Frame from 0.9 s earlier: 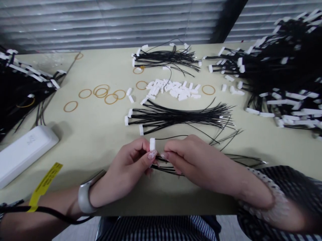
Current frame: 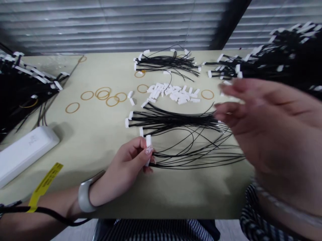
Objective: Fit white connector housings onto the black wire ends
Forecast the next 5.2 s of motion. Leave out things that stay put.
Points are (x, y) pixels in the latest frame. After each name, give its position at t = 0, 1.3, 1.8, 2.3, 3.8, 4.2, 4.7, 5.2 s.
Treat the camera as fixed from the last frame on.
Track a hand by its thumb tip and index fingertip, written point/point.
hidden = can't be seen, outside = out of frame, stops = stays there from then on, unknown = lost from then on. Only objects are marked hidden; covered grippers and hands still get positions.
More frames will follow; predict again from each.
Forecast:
black wire harness with white connectors: (169, 159) (167, 159) (163, 161) (164, 164) (161, 154) stops
left hand: (154, 148)/(149, 156) (153, 149)/(149, 157) (156, 152)/(150, 161) (158, 155)/(152, 165) (146, 143)/(147, 148) (145, 145)/(147, 149) (148, 142)/(149, 145) (149, 145)/(149, 149)

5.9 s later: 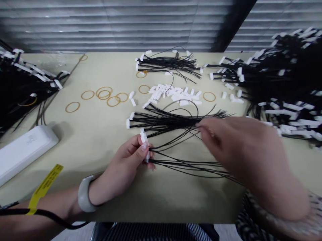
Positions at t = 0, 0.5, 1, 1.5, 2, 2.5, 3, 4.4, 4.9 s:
black wire harness with white connectors: (166, 157) (165, 156) (168, 160) (167, 167) (167, 171) (167, 162) (164, 159) (166, 161) (165, 165)
left hand: (153, 146)/(151, 150) (153, 142)/(150, 148) (156, 147)/(152, 154) (159, 154)/(156, 165) (161, 159)/(157, 171) (155, 150)/(154, 158) (151, 149)/(151, 155) (154, 149)/(153, 158) (157, 155)/(152, 165)

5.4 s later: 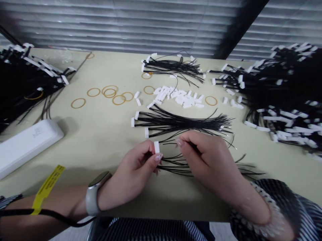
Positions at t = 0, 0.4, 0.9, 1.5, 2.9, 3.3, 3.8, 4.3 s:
black wire harness with white connectors: (170, 163) (172, 163) (172, 163) (171, 168) (172, 170) (172, 171) (171, 154) (170, 152)
left hand: (161, 154)/(156, 164) (162, 155)/(157, 164) (162, 156)/(158, 165) (163, 160)/(160, 170) (165, 159)/(161, 171) (164, 160)/(161, 172) (157, 142)/(153, 148) (151, 144)/(153, 150)
right hand: (181, 143)/(180, 151) (182, 141)/(187, 153) (181, 142)/(186, 153) (176, 147)/(180, 156) (176, 147)/(188, 160) (173, 148)/(177, 157) (197, 153)/(200, 161) (183, 159)/(187, 169)

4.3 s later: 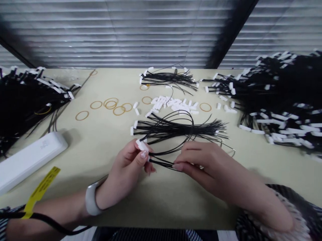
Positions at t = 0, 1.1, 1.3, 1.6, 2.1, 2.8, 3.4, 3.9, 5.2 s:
black wire harness with white connectors: (165, 157) (168, 156) (171, 161) (171, 172) (171, 175) (170, 169) (166, 154) (166, 159) (169, 172)
left hand: (147, 150)/(149, 156) (150, 144)/(149, 149) (153, 150)/(153, 156) (159, 160)/(156, 167) (162, 164)/(158, 173) (158, 156)/(155, 165) (150, 147)/(149, 153) (153, 149)/(152, 155) (159, 163)/(156, 174)
right hand: (178, 163)/(182, 173) (273, 109)/(271, 95) (233, 126)/(234, 113) (177, 151)/(172, 153) (173, 150)/(171, 156) (178, 152)/(177, 157) (208, 130)/(205, 128) (284, 108)/(299, 84) (176, 157)/(177, 166)

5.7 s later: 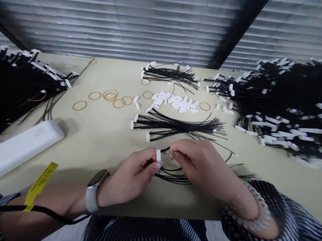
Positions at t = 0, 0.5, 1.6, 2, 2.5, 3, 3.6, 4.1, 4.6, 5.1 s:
black wire harness with white connectors: (170, 171) (171, 163) (167, 149) (170, 161) (168, 149) (170, 156) (171, 166) (171, 168) (170, 170) (173, 161)
left hand: (162, 161)/(155, 173) (156, 152)/(154, 160) (153, 141)/(151, 146) (158, 148)/(153, 153) (153, 140)/(151, 145) (157, 144)/(154, 149) (160, 153)/(157, 161) (160, 155)/(157, 163) (162, 156)/(157, 165) (159, 147)/(156, 153)
right hand: (175, 152)/(176, 162) (187, 137)/(187, 140) (180, 146)/(175, 150) (186, 149)/(178, 155) (212, 133)/(209, 134) (217, 133)/(225, 111) (176, 152)/(176, 161) (175, 155)/(182, 167) (171, 153)/(173, 163) (202, 140)/(200, 133)

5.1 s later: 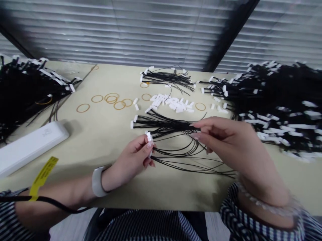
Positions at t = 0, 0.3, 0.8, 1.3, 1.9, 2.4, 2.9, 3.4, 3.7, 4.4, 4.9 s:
black wire harness with white connectors: (169, 154) (167, 151) (162, 146) (160, 139) (164, 151) (164, 154) (165, 154) (164, 154) (164, 155) (164, 156) (163, 140)
left hand: (156, 143)/(154, 148) (153, 139)/(151, 145) (151, 138)/(150, 143) (146, 134)/(146, 139) (153, 139)/(152, 147) (154, 143)/(153, 152) (154, 144)/(153, 153) (154, 146)/(153, 154) (154, 146)/(152, 155) (156, 144)/(154, 154) (149, 133)/(147, 137)
right hand: (195, 134)/(193, 128) (186, 147)/(196, 156) (172, 152)/(173, 152) (204, 127)/(201, 125) (172, 142)/(169, 145) (171, 141)/(171, 147) (172, 141)/(172, 148) (171, 141)/(173, 150) (169, 142)/(176, 154) (165, 144)/(165, 150) (185, 148)/(183, 152)

